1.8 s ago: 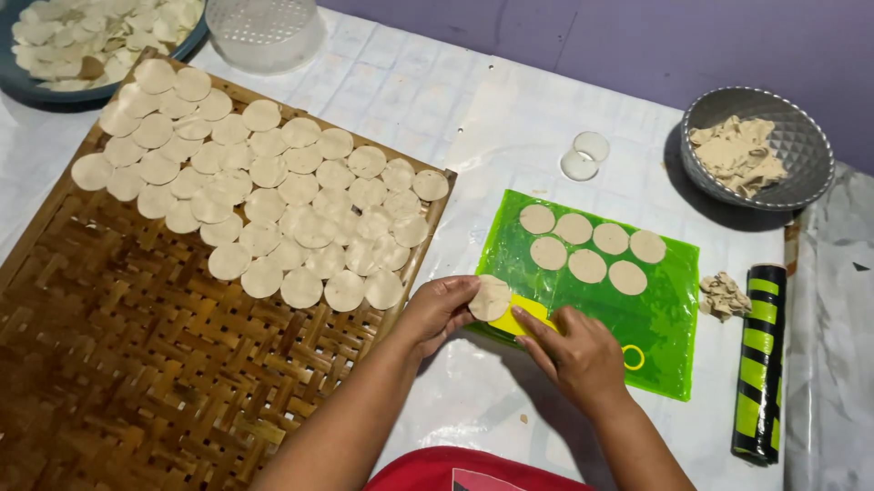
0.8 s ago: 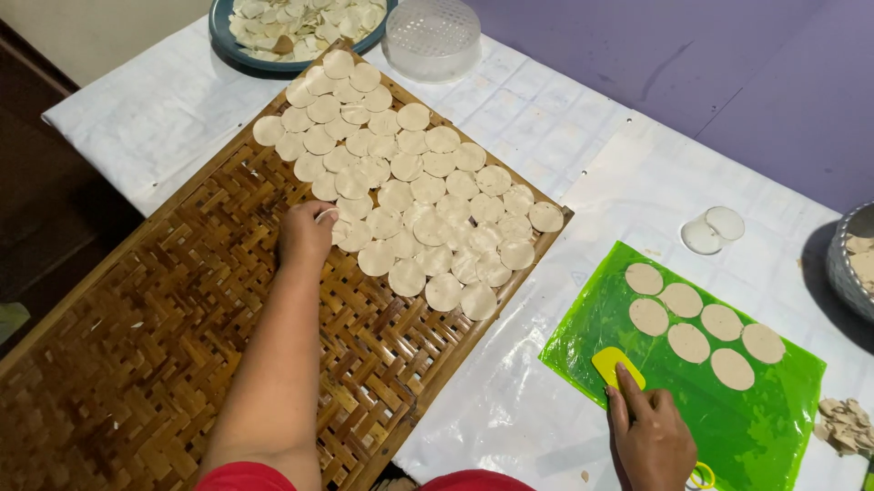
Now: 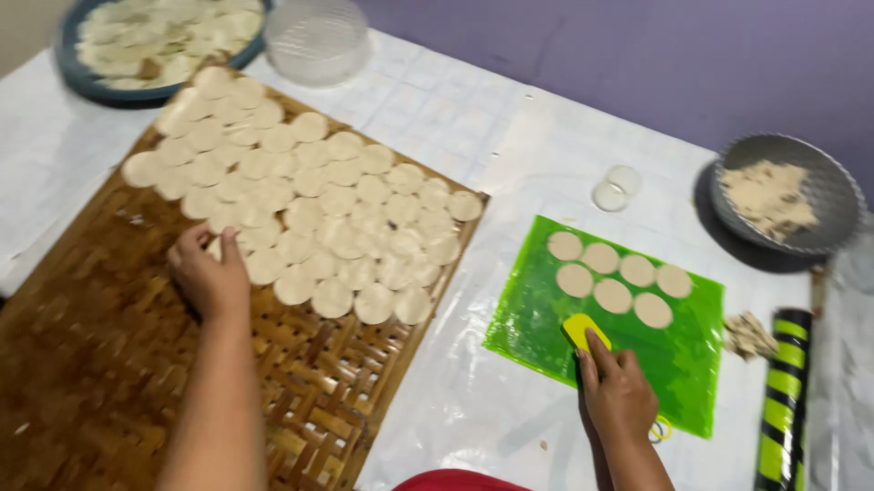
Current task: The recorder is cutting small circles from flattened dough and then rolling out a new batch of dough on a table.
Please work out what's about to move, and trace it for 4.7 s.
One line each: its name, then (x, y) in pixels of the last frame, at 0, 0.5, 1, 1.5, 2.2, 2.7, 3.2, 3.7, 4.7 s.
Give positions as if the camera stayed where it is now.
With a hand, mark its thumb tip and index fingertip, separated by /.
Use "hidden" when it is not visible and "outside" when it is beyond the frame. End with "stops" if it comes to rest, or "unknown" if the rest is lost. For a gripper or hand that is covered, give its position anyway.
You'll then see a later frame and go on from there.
yellow plastic spatula: (590, 337) (688, 362) (685, 347) (610, 331) (554, 338) (554, 334) (550, 330) (648, 327) (693, 307)
round dough disc: (653, 311) (653, 311) (653, 311) (576, 314) (307, 273) (199, 234) (198, 232) (206, 237) (206, 237)
left hand: (234, 232)/(210, 233) (461, 312)/(453, 289) (490, 345)/(489, 319) (506, 316)/(521, 318) (312, 276)/(310, 270) (206, 239)/(194, 234) (198, 233)/(176, 223) (381, 283)/(361, 256) (497, 375)/(492, 353)
right hand: (584, 356)/(591, 335) (677, 368)/(690, 362) (671, 356)/(682, 343) (600, 355)/(604, 327) (550, 358)/(554, 334) (549, 356)/(554, 331) (546, 352)/(549, 327) (639, 343)/(651, 329) (678, 318)/(687, 305)

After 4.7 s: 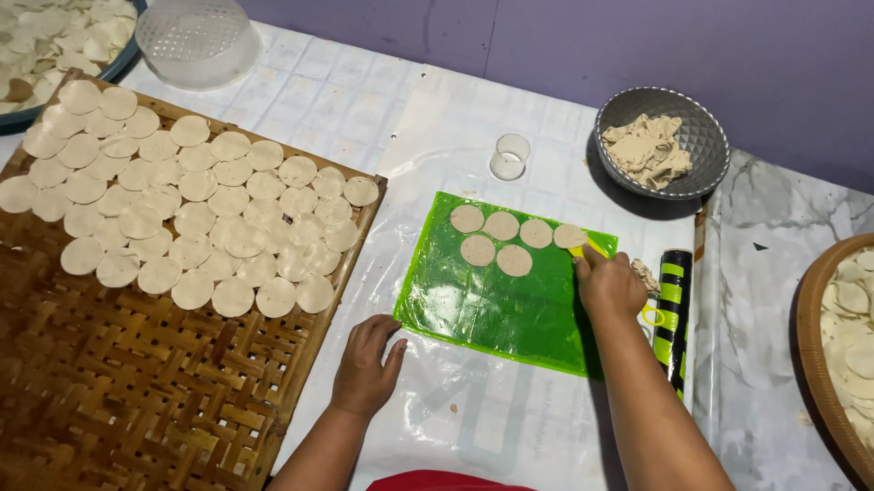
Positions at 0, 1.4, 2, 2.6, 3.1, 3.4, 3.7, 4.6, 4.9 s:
yellow plastic spatula: (591, 251) (416, 322) (434, 312) (421, 310) (501, 290) (545, 294) (539, 275) (393, 307) (428, 302)
round dough disc: (569, 237) (194, 306) (49, 226) (48, 217) (41, 234) stops
round dough disc: (513, 261) (513, 261) (513, 261) (513, 261) (513, 261) (513, 261) (513, 261) (372, 294) (167, 264)
left hand: (403, 344)/(397, 323) (204, 306)/(207, 302) (52, 229)/(49, 222) (70, 222)/(39, 205) (383, 339)/(386, 310) (406, 363)/(409, 332) (405, 362)/(406, 333) (361, 292)/(365, 289) (178, 260)/(179, 256)
right hand: (580, 264)/(587, 250) (417, 343)/(415, 317) (435, 334)/(436, 309) (420, 333)/(422, 307) (494, 309)/(502, 290) (537, 307)/(545, 293) (532, 287)/(542, 283) (398, 329)/(393, 304) (428, 324)/(428, 299)

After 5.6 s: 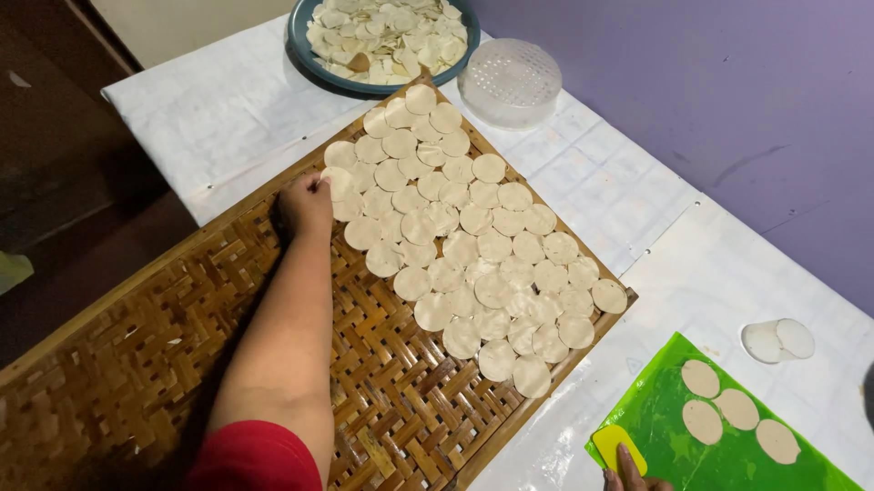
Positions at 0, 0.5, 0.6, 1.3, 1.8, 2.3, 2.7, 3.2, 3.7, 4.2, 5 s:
yellow plastic spatula: (620, 451) (610, 440) (612, 434) (805, 485) (810, 472) (801, 490) (786, 488) outside outside stops
round dough disc: (335, 183) (315, 176) (325, 180) stops
round dough disc: (777, 441) (777, 441) (777, 441) (777, 441) (760, 428) (761, 416) (761, 416) (747, 408) (628, 474) (566, 481) (503, 399)
left hand: (327, 180)/(320, 176) (303, 179)/(291, 167) (334, 190)/(317, 176) (545, 437)/(554, 413) (550, 451)/(560, 430) (563, 437)/(570, 427) (551, 461)/(558, 449) (544, 462)/(550, 452) (581, 445)/(585, 434) (551, 463)/(549, 455) (495, 379)/(493, 370)
right hand: (615, 464)/(624, 447) (603, 462)/(614, 443) (600, 458)/(613, 436) (770, 484)/(779, 487) (760, 471)/(775, 460) (738, 477)/(756, 461) (751, 475)/(770, 469) (745, 399)/(757, 407) (627, 463)/(630, 424) (592, 469)/(582, 451) outside

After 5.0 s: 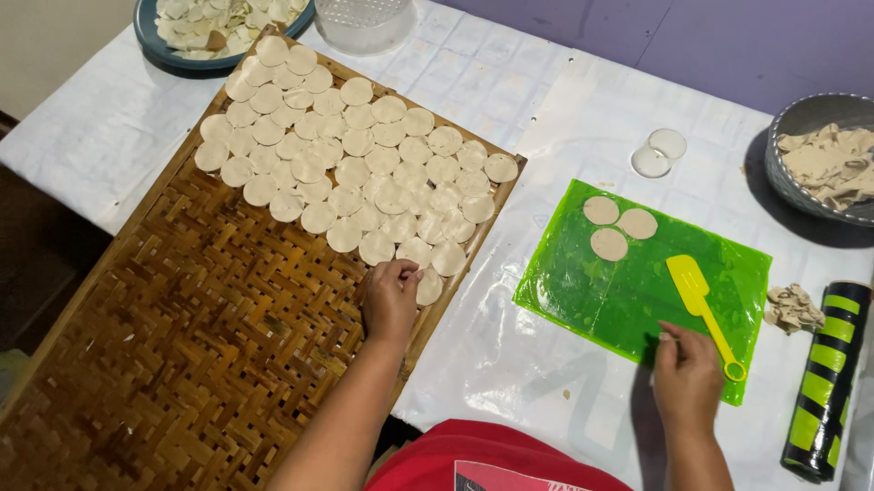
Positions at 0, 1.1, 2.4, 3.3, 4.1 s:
yellow plastic spatula: (698, 301) (677, 279) (606, 244) (519, 314) (629, 285)
round dough disc: (636, 224) (636, 224) (575, 228) (404, 286) (388, 275)
left hand: (420, 274)/(416, 269) (505, 344)/(505, 342) (479, 297)/(496, 306) (393, 282)/(392, 278) (360, 268)/(361, 269)
right hand: (664, 338)/(665, 326) (679, 303)/(675, 279) (596, 273)/(599, 246) (531, 345)/(523, 316) (623, 304)/(626, 292)

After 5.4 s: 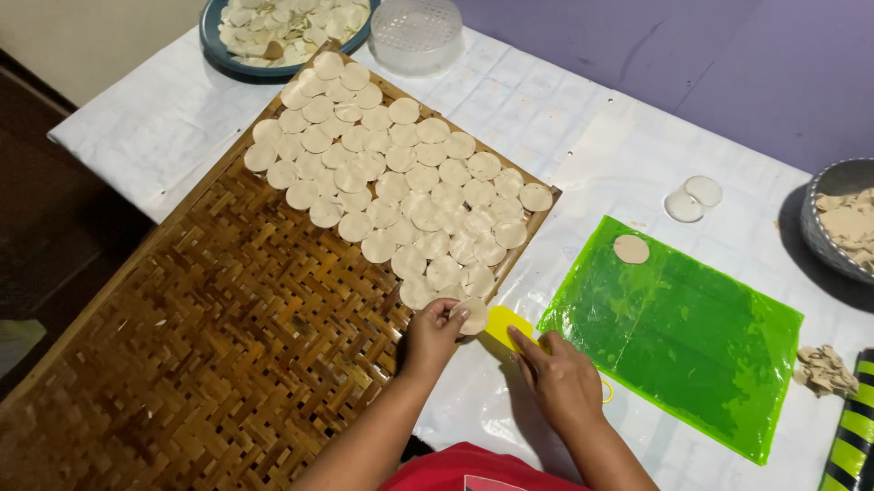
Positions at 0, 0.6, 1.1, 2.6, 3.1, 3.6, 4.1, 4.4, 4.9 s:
yellow plastic spatula: (511, 329) (534, 330) (619, 302) (489, 314) (511, 318) (517, 321) (663, 360) (696, 405) (696, 405)
round dough disc: (470, 316) (384, 279) stops
round dough disc: (631, 248) (631, 248) (631, 248) (456, 302) (359, 266) (353, 260) (348, 270) stops
small clump of dough scraps: (826, 371) (826, 371) (826, 371) (826, 371) (826, 371) (826, 371) (826, 371) (826, 371) (735, 317)
left hand: (465, 311)/(464, 308) (380, 275)/(372, 272) (379, 270)/(359, 255) (451, 296)/(453, 293) (356, 267)/(350, 263) (346, 259)/(338, 254) (470, 305)/(463, 279) (551, 354)/(543, 316) (567, 359)/(552, 319)
right hand: (517, 357)/(512, 331) (538, 359)/(537, 333) (613, 325)/(618, 307) (499, 340)/(488, 317) (519, 344)/(514, 320) (527, 348)/(523, 325) (651, 385)/(660, 364) (761, 387)/(782, 371) (725, 338)/(724, 311)

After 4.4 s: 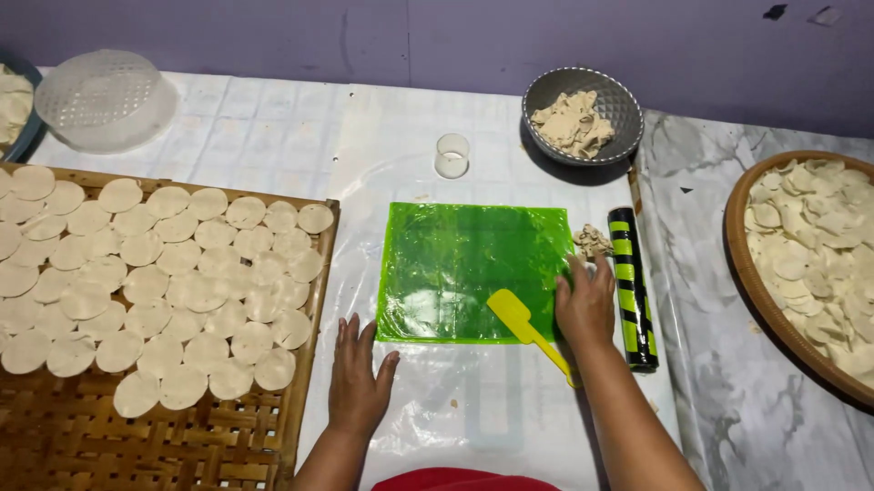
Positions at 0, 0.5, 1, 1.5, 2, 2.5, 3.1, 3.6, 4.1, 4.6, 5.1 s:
yellow plastic spatula: (524, 329) (524, 329) (525, 329) (575, 333) (579, 328) (609, 193) (596, 118) (570, 129) (569, 126) (583, 113) (534, 204)
small clump of dough scraps: (591, 244) (520, 235) (495, 263) stops
lump of beige dough: hidden hidden hidden hidden hidden hidden hidden hidden (558, 135) (567, 121) (512, 215)
left hand: (393, 354)/(371, 324) (409, 351)/(380, 322) (471, 286)/(451, 256) (492, 256)/(505, 226) (507, 256)/(510, 218) (530, 249)/(512, 209) (569, 140)/(543, 120) (566, 143)/(545, 118) (566, 143)/(536, 123) (568, 140)/(542, 116) (496, 192)/(499, 184)
right hand: (557, 281)/(564, 261) (520, 257)/(509, 236) (538, 363)/(558, 343) (595, 319)/(603, 321) (576, 352)/(597, 323) (621, 212)/(621, 205) (604, 119)/(606, 122) (577, 138)/(575, 137) (569, 134)/(575, 147) (571, 114)/(584, 137) (530, 224)/(541, 217)

